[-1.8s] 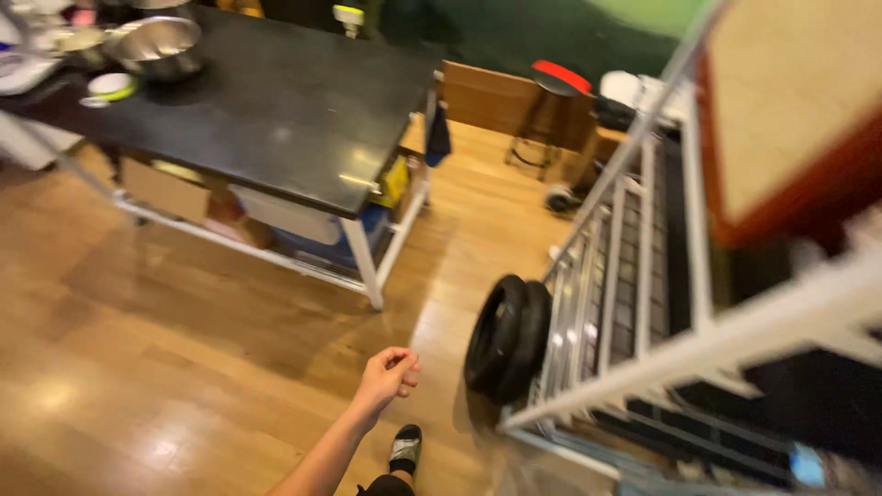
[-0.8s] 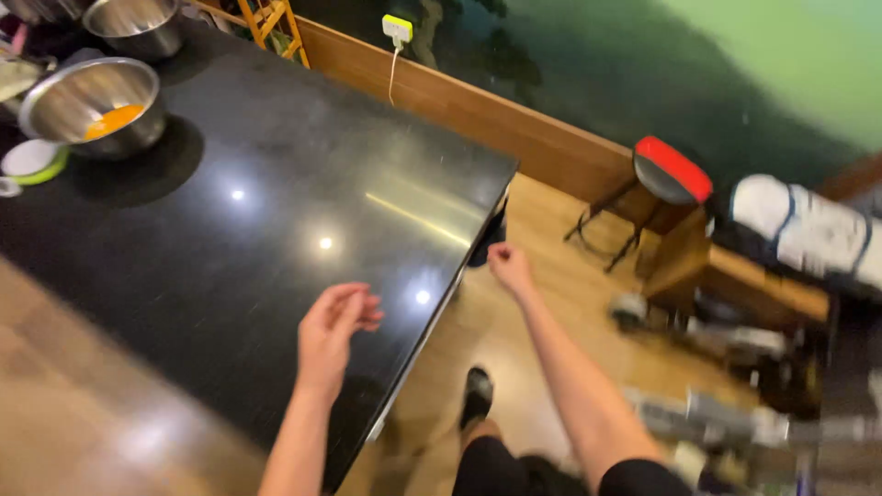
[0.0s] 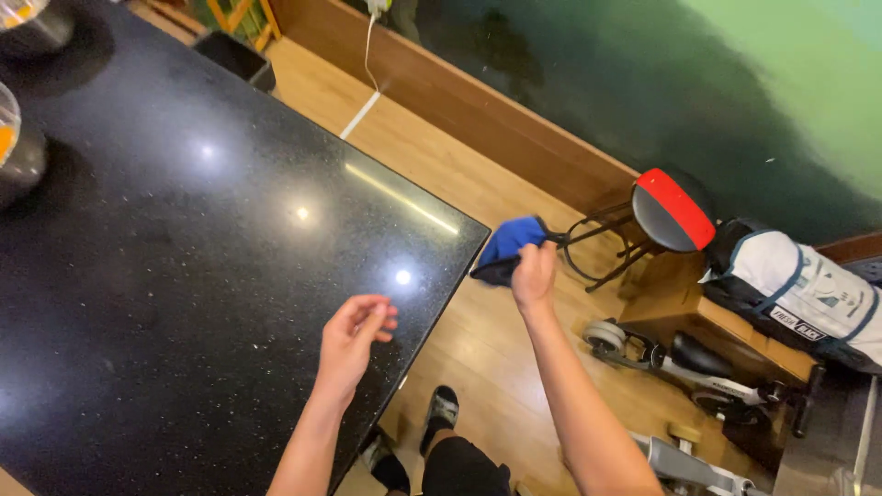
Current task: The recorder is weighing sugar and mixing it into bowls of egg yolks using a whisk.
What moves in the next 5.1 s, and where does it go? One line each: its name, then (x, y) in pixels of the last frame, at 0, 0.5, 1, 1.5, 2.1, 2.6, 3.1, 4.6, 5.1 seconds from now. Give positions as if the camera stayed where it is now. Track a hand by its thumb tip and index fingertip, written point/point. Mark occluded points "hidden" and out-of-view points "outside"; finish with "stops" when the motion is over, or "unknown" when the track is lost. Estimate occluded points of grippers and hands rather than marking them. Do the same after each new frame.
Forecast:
blue and gray cloth: (509, 248) (296, 312) (237, 367) (284, 350) (306, 355) (339, 389) (370, 366) (483, 257) (475, 239)
left hand: (381, 311)/(387, 302) (287, 345)/(296, 321) (247, 410)/(245, 387) (266, 402)/(268, 387) (261, 426)/(267, 374) (295, 447)/(289, 413) (398, 402)/(392, 374) (478, 269)/(482, 272) (474, 274)/(472, 282)
right hand: (521, 249)/(514, 246) (304, 341)/(291, 311) (197, 429)/(189, 454) (299, 405)/(321, 397) (336, 347)/(284, 348) (316, 394)/(287, 374) (390, 342)/(387, 371) (534, 227)/(543, 239) (488, 130)/(490, 141)

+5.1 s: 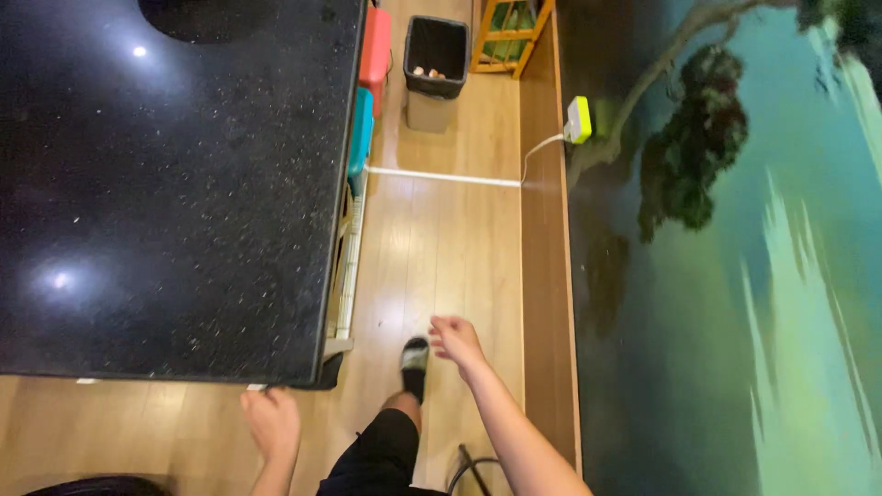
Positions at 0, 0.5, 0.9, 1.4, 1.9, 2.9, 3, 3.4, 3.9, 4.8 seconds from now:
black-lined trash bin with eggshells: (436, 63) (436, 63) (436, 63) (436, 63) (426, 99) (493, 40) (502, 37) (512, 59) (499, 28) (499, 28)
left hand: (274, 394)/(269, 396) (387, 276)/(381, 278) (433, 68)/(431, 67) (438, 72)/(430, 79) (432, 90)/(424, 97) (464, 65)/(448, 47) (473, 60)/(458, 41) (475, 58)/(457, 52) (446, 34)/(434, 33) outside
right hand: (436, 319)/(431, 328) (470, 120)/(468, 129) (481, 48)/(480, 54) (474, 102)/(473, 106) (460, 134)/(461, 138) (502, 63)/(501, 62) (508, 70)/(507, 71) (514, 87)/(511, 96) (462, 20)/(457, 35) outside

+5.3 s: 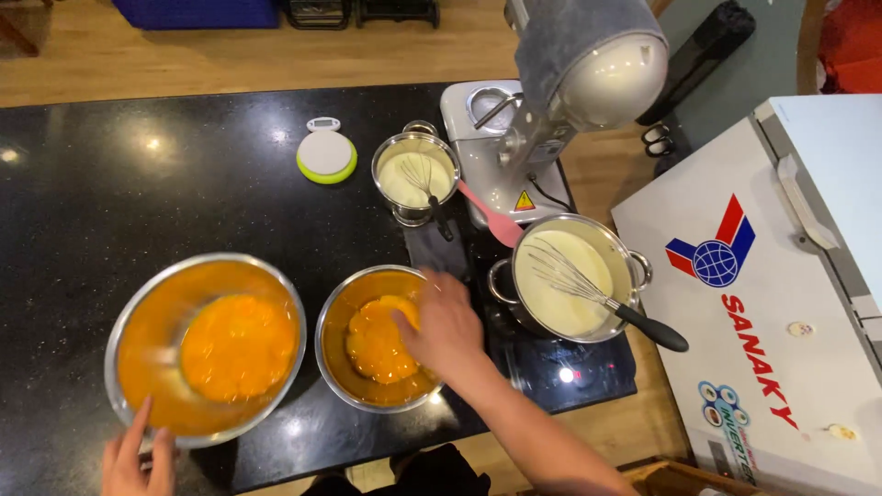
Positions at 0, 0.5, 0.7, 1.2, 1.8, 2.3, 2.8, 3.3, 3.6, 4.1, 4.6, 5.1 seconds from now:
large steel bowl of egg yolks: (207, 350) (227, 384) (218, 383) (34, 354) (161, 303) (183, 287) stops
green and white kitchen scale: (325, 154) (307, 140) (293, 174) (212, 319) (216, 374) (230, 357) stops
teal storage box lid: (294, 362) (294, 362) (294, 362) (294, 362) (294, 362) (294, 362) (294, 362) (294, 362) (284, 390) (328, 433) (364, 399) (364, 413)
left hand: (167, 436)/(150, 406) (188, 481)/(173, 468) (163, 475)/(152, 452) outside (109, 382)/(89, 376) (68, 380)/(95, 393) outside (247, 437)/(224, 427) (231, 407)/(220, 407) (292, 437)/(283, 437) (301, 404)/(287, 402) (296, 393)/(286, 381)
right hand: (395, 315)/(419, 273) (295, 163)/(333, 133) (284, 188)/(311, 149) (232, 327)/(202, 288) (216, 390)/(242, 332) (185, 431)/(202, 381) (218, 461)/(230, 427) outside/(351, 486) (309, 458)/(327, 435) (328, 442)/(355, 429) (345, 429)/(377, 420) (359, 443)/(367, 437)

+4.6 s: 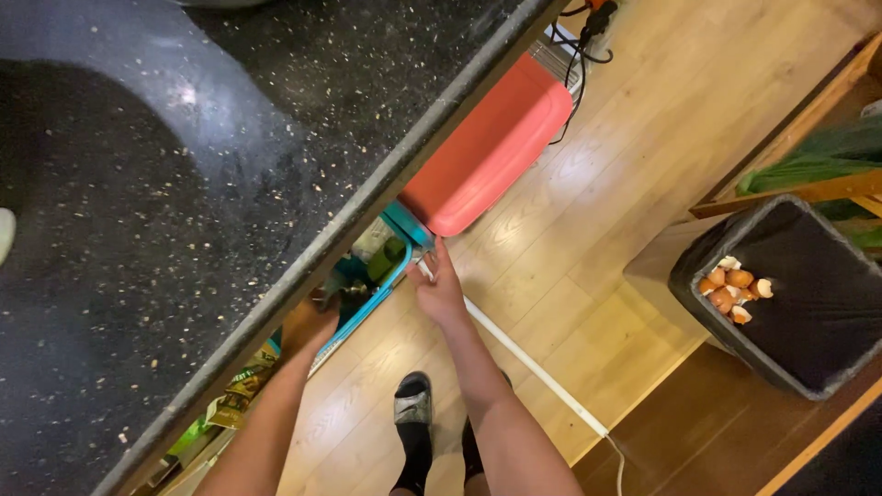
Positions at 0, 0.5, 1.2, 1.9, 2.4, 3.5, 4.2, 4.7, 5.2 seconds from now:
left hand: (337, 286)/(325, 298) (329, 282)/(314, 280) outside unknown
right hand: (408, 271)/(444, 236) (439, 274)/(446, 263) (476, 416)/(437, 410) unknown

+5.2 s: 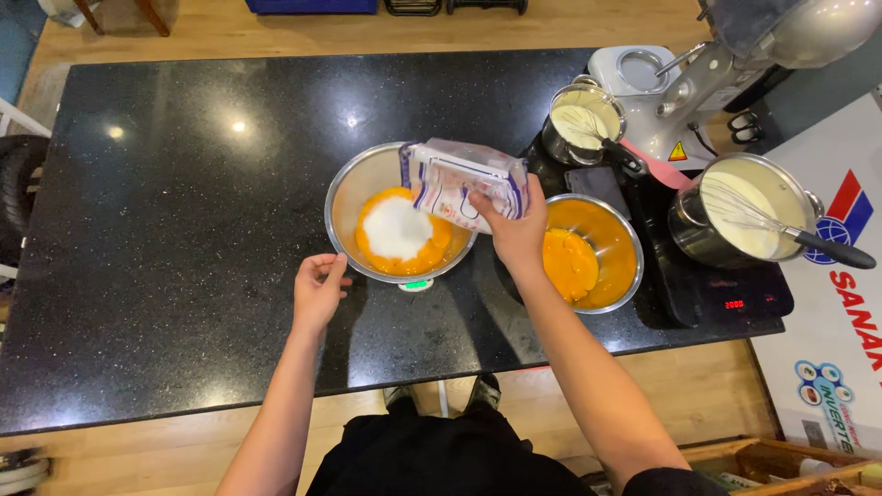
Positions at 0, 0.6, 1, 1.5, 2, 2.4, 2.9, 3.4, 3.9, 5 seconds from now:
large steel bowl of egg yolks: (400, 212) (400, 212) (400, 212) (400, 212) (406, 201) (450, 143) (464, 108) stops
smaller steel bowl of egg yolks: (584, 254) (584, 254) (584, 254) (584, 254) (584, 254) (584, 254) (560, 251) (419, 214) (407, 214) (407, 214)
printed plastic sugar bag: (466, 183) (481, 177) (484, 177) (469, 185) (493, 170) (582, 144) (667, 207) (560, 198) (517, 202) (523, 200)
left hand: (343, 258)/(335, 260) (338, 254)/(333, 264) (343, 257)/(338, 268) (344, 258)/(341, 271) (380, 248)/(366, 237) (430, 184)/(407, 184) (512, 260)/(503, 259) (381, 256)/(375, 243) (363, 261)/(377, 283) (445, 316)/(434, 279)
right hand: (462, 199)/(497, 178) (482, 192)/(518, 176) (481, 192)/(519, 177) (470, 196)/(507, 181) (513, 171)/(491, 188) (596, 157)/(561, 160) (686, 218)/(648, 215) (579, 208)/(560, 218) (540, 217)/(527, 218) (543, 206)/(534, 211)

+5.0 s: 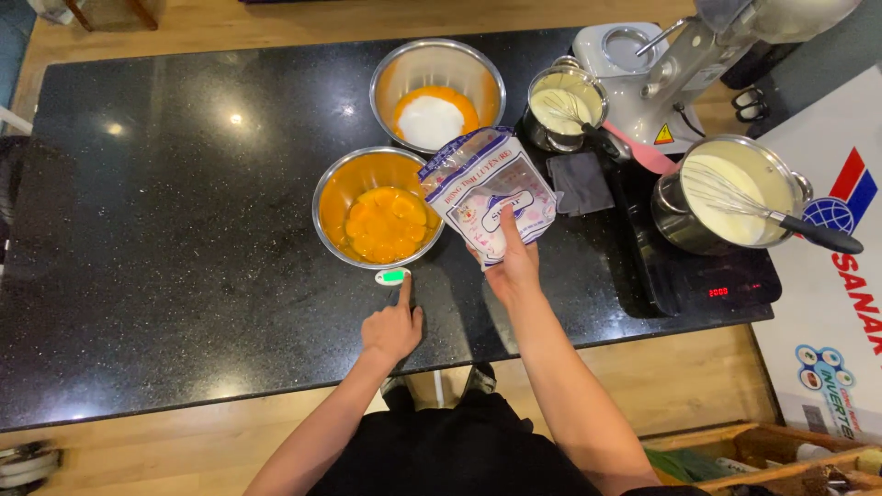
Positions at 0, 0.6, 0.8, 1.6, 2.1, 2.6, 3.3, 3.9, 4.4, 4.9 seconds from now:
printed plastic sugar bag: (489, 194) (481, 173) (470, 179) (429, 192) (426, 189) (418, 199) (418, 198) (416, 198) (423, 189) (431, 192)
left hand: (418, 313)/(408, 275) (345, 310)/(336, 299) (335, 304)/(328, 297) (332, 303)/(329, 298) (331, 303)/(328, 298) (332, 306)/(331, 302) (330, 306)/(331, 302) (334, 294)/(336, 290) stops
right hand: (508, 201)/(502, 205) (495, 186)/(511, 180) (472, 191)/(502, 181) (426, 204)/(460, 184) (420, 201)/(453, 182) (414, 211)/(446, 193) (415, 212)/(451, 190) (418, 206)/(451, 187) (421, 199)/(454, 182) (432, 198)/(465, 186)

